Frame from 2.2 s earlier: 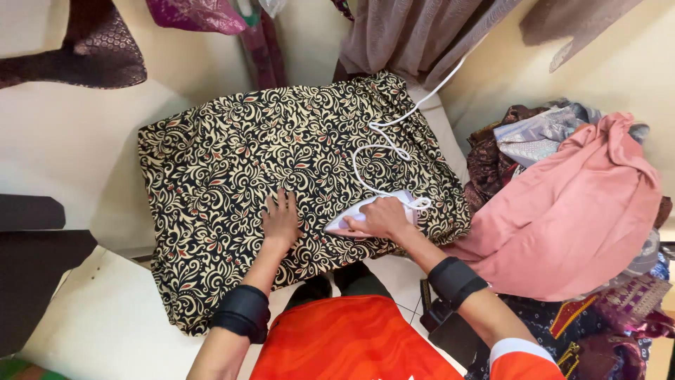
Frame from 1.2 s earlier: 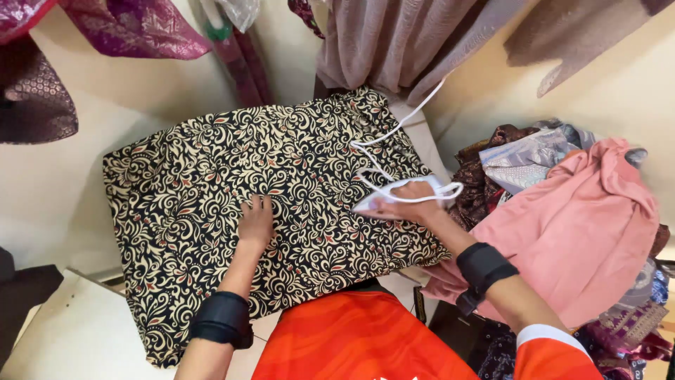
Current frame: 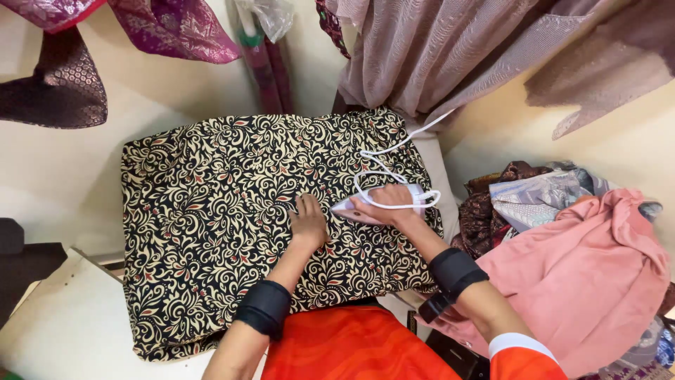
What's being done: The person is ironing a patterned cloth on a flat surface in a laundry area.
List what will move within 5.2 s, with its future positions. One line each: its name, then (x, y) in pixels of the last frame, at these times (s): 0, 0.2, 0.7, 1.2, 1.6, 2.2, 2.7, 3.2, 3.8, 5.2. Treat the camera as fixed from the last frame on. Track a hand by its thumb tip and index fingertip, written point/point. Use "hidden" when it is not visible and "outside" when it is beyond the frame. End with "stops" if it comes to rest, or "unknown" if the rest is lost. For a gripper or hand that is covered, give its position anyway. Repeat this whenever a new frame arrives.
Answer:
white and lilac iron: (378, 206) (407, 191) (384, 195) (371, 189) (394, 171) (387, 152) (353, 145) (336, 138) (369, 128) (376, 158)
left hand: (325, 240)/(308, 195) (329, 238)/(319, 198) (335, 244)/(322, 199) (334, 246)/(319, 198) (334, 245)/(318, 197) (333, 246)/(317, 199) (331, 247)/(316, 200) (328, 247)/(316, 200) (330, 222)/(322, 188) (313, 241)/(309, 198)
right hand: (355, 203)/(376, 203) (388, 185)/(410, 188) (361, 191)/(383, 191) (348, 180)/(373, 184) (374, 161)/(395, 163) (365, 141)/(387, 145) (328, 137)/(347, 136) (310, 126)/(330, 129) (346, 113)/(367, 120) (352, 149)/(371, 150)

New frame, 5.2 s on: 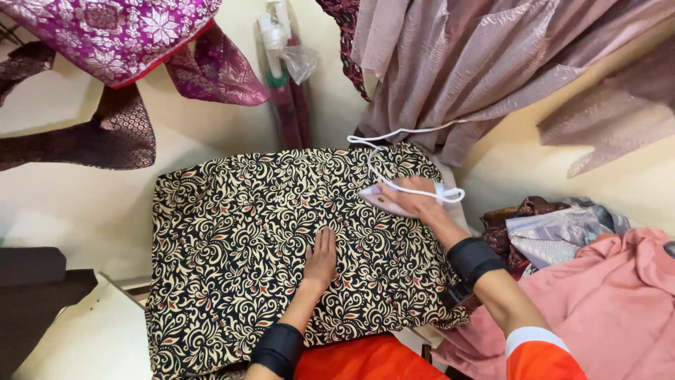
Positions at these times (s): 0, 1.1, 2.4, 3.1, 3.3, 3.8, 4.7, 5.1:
white and lilac iron: (401, 197) (425, 229) (556, 235) (625, 223) (554, 230) (506, 250) (508, 264) (499, 256)
right hand: (378, 189)/(396, 188) (409, 221)/(417, 219) (558, 240)/(560, 236) (614, 237)/(622, 232) (551, 241)/(558, 238) (508, 257)/(509, 254) (505, 274)/(505, 263) (488, 281)/(499, 270)

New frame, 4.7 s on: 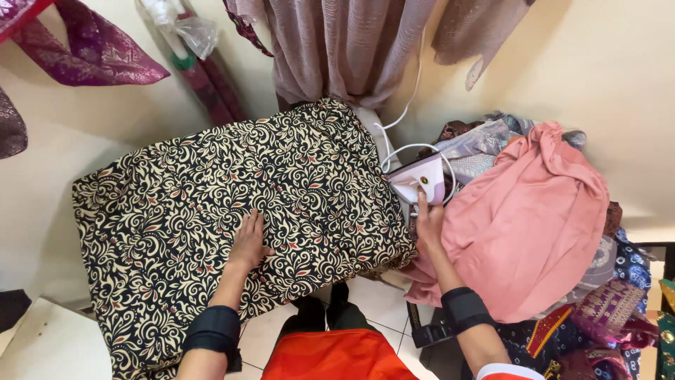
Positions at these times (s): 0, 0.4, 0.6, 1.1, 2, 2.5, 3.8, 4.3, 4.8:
black and cream patterned cloth: (243, 224) (243, 224) (243, 224) (243, 224) (224, 223) (220, 212) (230, 225) (244, 227) (241, 217)
left hand: (271, 253)/(260, 214) (270, 252)/(258, 214) (270, 251)/(256, 216) (264, 246)/(251, 221) (122, 330)/(100, 334) (146, 338)/(144, 334) (314, 271)/(308, 267) (324, 264)/(319, 259) (186, 292)/(161, 281)
right hand: (422, 194)/(423, 185) (410, 206)/(420, 194) (408, 213)/(424, 195) (375, 235)/(374, 224) (148, 182)/(151, 169) (110, 175)/(123, 167) (265, 102)/(274, 103) (294, 117)/(300, 103) (209, 201)/(200, 173)

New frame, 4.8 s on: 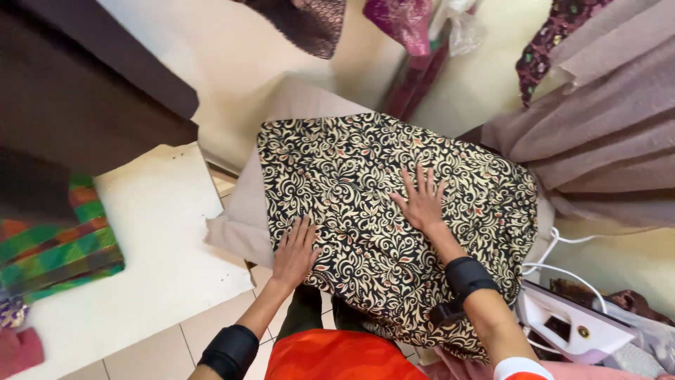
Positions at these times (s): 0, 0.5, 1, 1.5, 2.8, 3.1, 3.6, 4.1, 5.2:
white and lilac iron: (570, 327) (570, 327) (570, 327) (570, 327) (570, 327) (570, 327) (570, 327) (570, 327) (452, 254)
left hand: (320, 250)/(312, 225) (318, 254)/(314, 226) (441, 323)/(457, 299) (468, 330)/(476, 315) (456, 336)/(475, 309) (439, 340)/(469, 309) (434, 334)/(459, 323) (464, 308)/(472, 282) (363, 239)/(347, 193)
right hand: (391, 195)/(404, 168) (401, 206)/(419, 181) (590, 350)/(631, 361) (525, 347)/(532, 349) (475, 334)/(502, 310) (483, 345)/(508, 314) (494, 348)/(519, 318) (583, 371)/outside (447, 238)/(460, 242)

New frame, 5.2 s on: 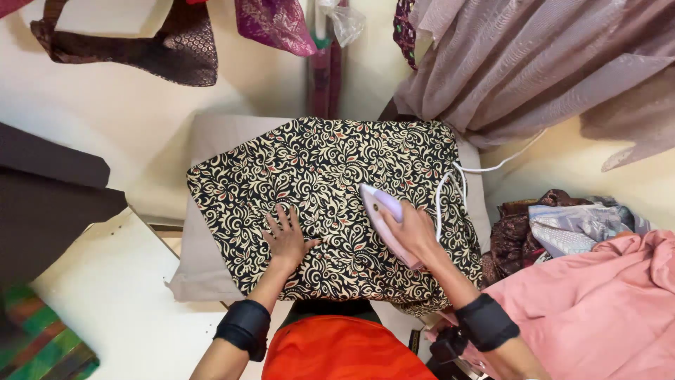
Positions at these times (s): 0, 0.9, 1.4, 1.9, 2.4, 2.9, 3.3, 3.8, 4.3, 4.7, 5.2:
white and lilac iron: (392, 224) (367, 214) (368, 160) (395, 159) (406, 183) (416, 169) (442, 148) (378, 164) (352, 164) (327, 188) (397, 160)
left hand: (320, 241)/(290, 207) (333, 226)/(321, 182) (328, 234)/(320, 184) (328, 235)/(318, 183) (329, 235)/(317, 181) (328, 232)/(316, 180) (327, 233)/(317, 180) (325, 225)/(309, 180) (282, 228)/(251, 193) (269, 227)/(238, 199) (270, 233)/(241, 200)
right hand: (383, 211)/(398, 209) (356, 196)/(364, 179) (355, 141)/(362, 126) (381, 140)/(390, 126) (393, 174)/(391, 159) (404, 160)/(406, 143) (431, 135)/(436, 121) (363, 152)/(366, 139) (335, 155)/(337, 133) (314, 186)/(313, 169) (383, 157)/(392, 141)

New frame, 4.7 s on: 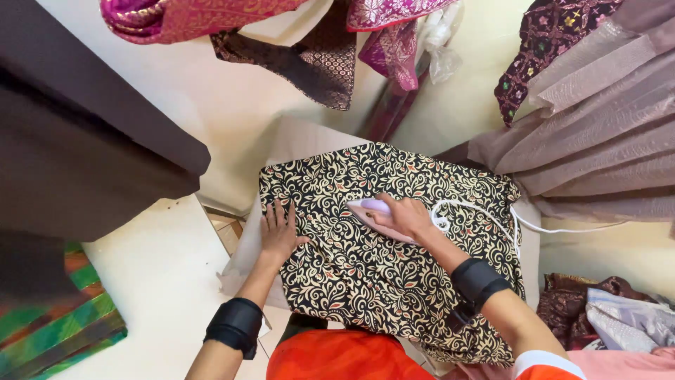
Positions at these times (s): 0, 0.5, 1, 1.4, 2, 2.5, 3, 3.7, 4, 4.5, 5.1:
white and lilac iron: (387, 221) (461, 212) (404, 179) (401, 174) (370, 164) (395, 168) (365, 168) (309, 174) (352, 188) (297, 176) (311, 205)
left hand: (312, 239)/(289, 204) (310, 245)/(291, 205) (303, 248)/(286, 206) (304, 248)/(286, 207) (301, 248)/(284, 206) (306, 244)/(289, 203) (305, 240)/(287, 200) (287, 254)/(285, 220) (291, 253)/(278, 216) (290, 252)/(277, 215) (260, 233)/(264, 211)
right hand: (375, 215)/(377, 198) (448, 206)/(458, 191) (389, 179)/(408, 167) (385, 169)/(403, 159) (351, 156)/(373, 153) (379, 155)/(400, 154) (349, 163)/(368, 156) (292, 166)/(310, 153) (338, 178)/(353, 164) (277, 165)/(291, 149) (289, 190)/(305, 173)

